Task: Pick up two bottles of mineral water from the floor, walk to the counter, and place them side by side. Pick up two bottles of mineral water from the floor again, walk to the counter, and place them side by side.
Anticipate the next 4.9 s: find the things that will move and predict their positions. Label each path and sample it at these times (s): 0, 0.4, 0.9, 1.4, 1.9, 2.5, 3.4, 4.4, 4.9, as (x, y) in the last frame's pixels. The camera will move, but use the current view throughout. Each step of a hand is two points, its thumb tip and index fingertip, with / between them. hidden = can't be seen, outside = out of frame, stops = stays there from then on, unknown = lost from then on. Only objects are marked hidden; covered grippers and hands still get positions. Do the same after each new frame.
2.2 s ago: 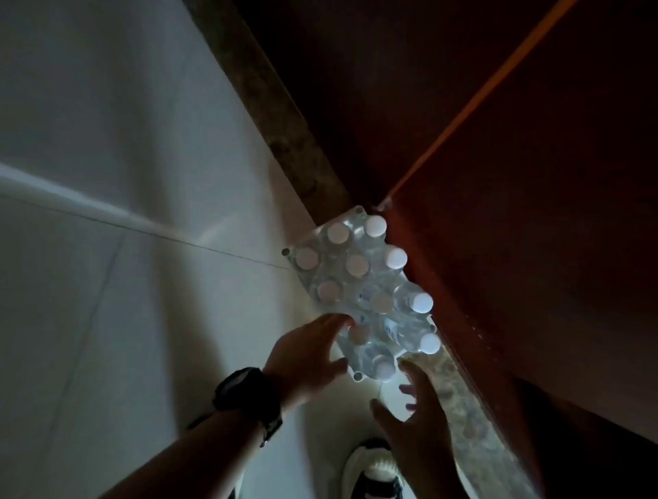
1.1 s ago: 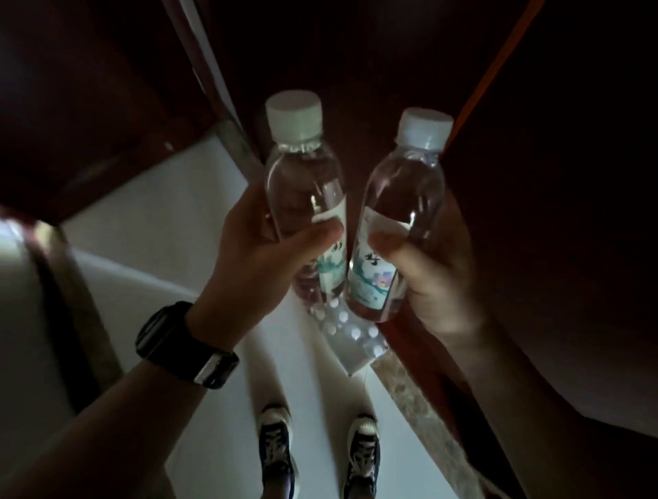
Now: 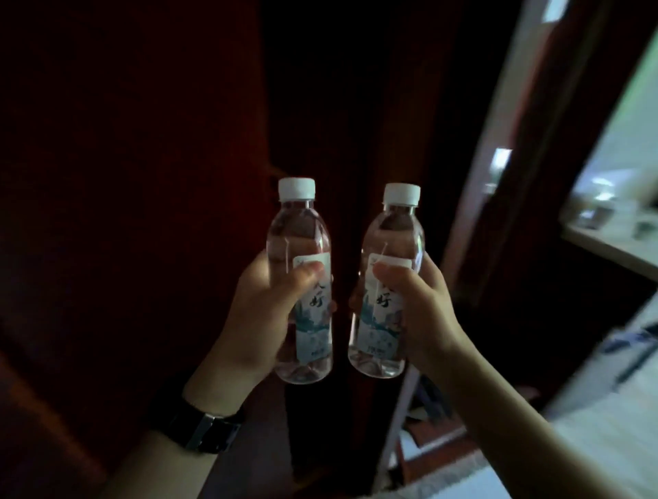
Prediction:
clear water bottle with white cap: (300, 285) outside outside outside outside outside outside (644, 195) (650, 192)
clear water bottle with white cap: (388, 284) outside outside outside outside outside outside (649, 194) (649, 192)
left hand: (321, 270)/(322, 263) outside outside outside outside outside outside (649, 210)/(643, 200) outside/(641, 199)
right hand: (374, 272)/(370, 255) outside outside outside outside outside outside (653, 206)/(649, 200) outside/(649, 199)

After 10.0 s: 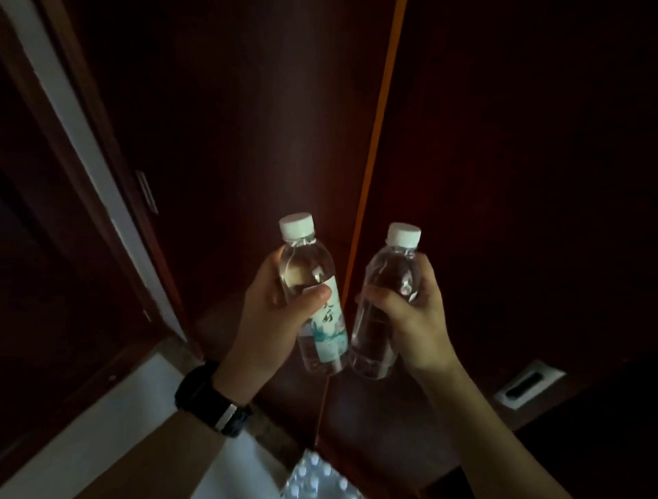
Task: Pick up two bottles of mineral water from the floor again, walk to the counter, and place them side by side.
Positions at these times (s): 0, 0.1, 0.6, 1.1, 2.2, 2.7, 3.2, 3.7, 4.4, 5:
clear water bottle with white cap: (313, 297) (312, 273) outside hidden hidden hidden hidden hidden hidden hidden
clear water bottle with white cap: (386, 303) (399, 284) hidden hidden hidden hidden hidden hidden hidden hidden
left hand: (325, 294)/(315, 259) (323, 260)/(320, 228) unknown
right hand: (366, 291)/(379, 266) (379, 263)/(393, 237) unknown

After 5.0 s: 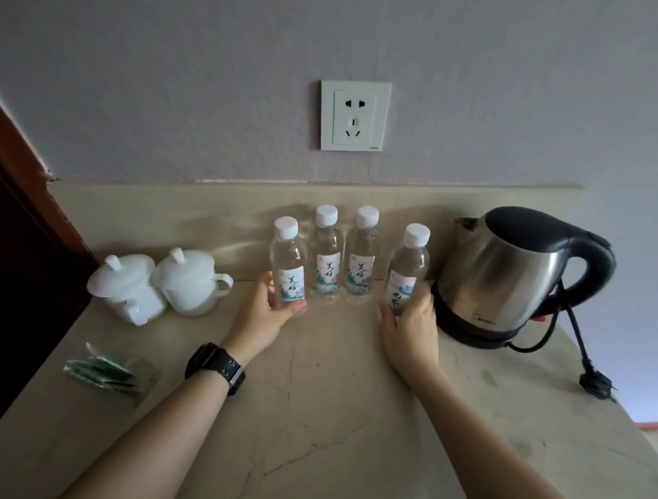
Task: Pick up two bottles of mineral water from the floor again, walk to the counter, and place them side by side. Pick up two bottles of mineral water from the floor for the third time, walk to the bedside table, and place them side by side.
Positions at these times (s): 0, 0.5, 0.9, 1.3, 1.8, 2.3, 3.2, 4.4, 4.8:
clear water bottle with white cap: (289, 268) (290, 256) (290, 255) (291, 257) (291, 259) (275, 276) hidden hidden hidden
clear water bottle with white cap: (406, 274) (393, 254) (393, 254) (396, 257) (401, 257) (384, 297) hidden hidden hidden
left hand: (305, 305)/(287, 279) (303, 296)/(286, 281) (304, 294)/(287, 278) (308, 298)/(286, 278) (312, 299)/(285, 284) (125, 391)/(119, 398) unknown
right hand: (383, 309)/(412, 289) (375, 285)/(396, 267) (376, 286)/(395, 265) (370, 284)/(414, 266) (360, 293)/(402, 272) (142, 359)/(163, 322) unknown

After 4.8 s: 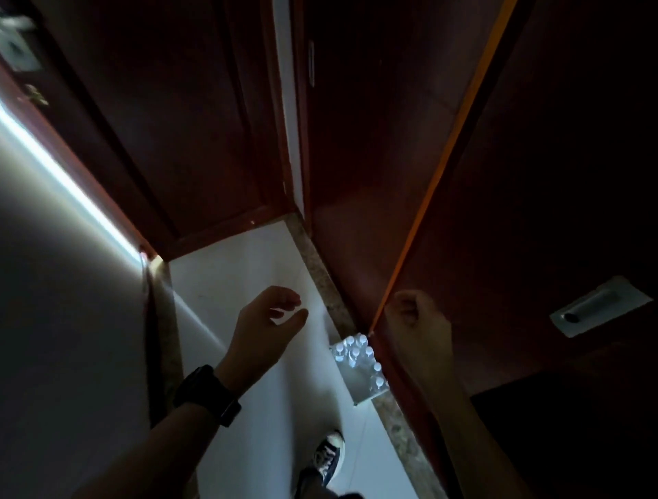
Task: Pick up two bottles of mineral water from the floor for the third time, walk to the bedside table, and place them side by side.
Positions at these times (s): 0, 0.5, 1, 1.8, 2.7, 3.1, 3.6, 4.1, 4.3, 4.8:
clear water bottle with white cap: (339, 353) (339, 353) (339, 353) (348, 301) (440, 48) outside hidden hidden hidden hidden
clear water bottle with white cap: (354, 357) (354, 357) (354, 357) (363, 313) (486, 100) outside hidden hidden hidden hidden
left hand: (303, 312)/(300, 302) (333, 307)/(330, 302) (338, 357)/(338, 341) (351, 311)/(349, 297) (451, 34)/(470, 45) outside unknown
right hand: (390, 308)/(393, 301) (364, 320)/(371, 314) (346, 358)/(358, 352) (352, 320)/(366, 307) (486, 54)/(518, 56) outside unknown

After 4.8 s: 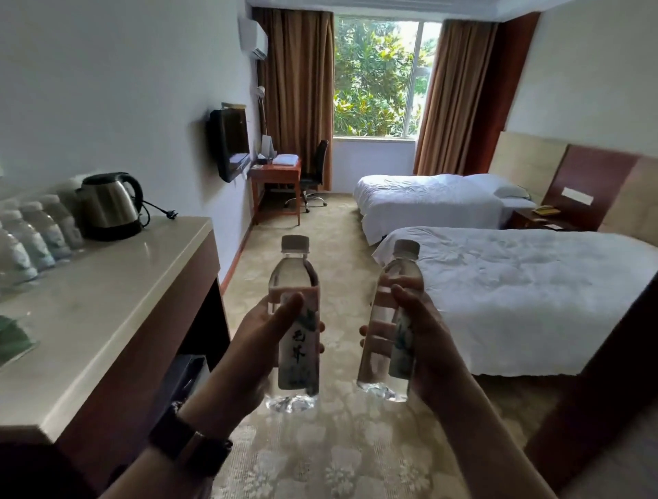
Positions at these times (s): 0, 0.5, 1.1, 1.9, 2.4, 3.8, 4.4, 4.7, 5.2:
clear water bottle with white cap: (294, 325) (334, 197) (315, 163) (326, 136) (325, 135) (427, 132) (478, 137) (505, 135) (544, 151)
clear water bottle with white cap: (392, 322) (378, 200) (341, 162) (343, 136) (339, 134) (436, 136) (486, 139) (513, 140) (551, 155)
left hand: (307, 309)/(314, 305) (346, 183)/(335, 193) (319, 155)/(318, 160) (329, 131)/(329, 134) (327, 130)/(327, 134) (428, 131)/(430, 133) (480, 135)/(483, 138) (507, 133)/(511, 136) (545, 150)/(548, 152)
right hand: (388, 295)/(378, 285) (374, 186)/(372, 186) (337, 154)/(338, 155) (342, 131)/(342, 132) (337, 130)/(338, 131) (437, 132)/(441, 134) (486, 136)/(491, 139) (514, 138)/(519, 139) (550, 154)/(556, 154)

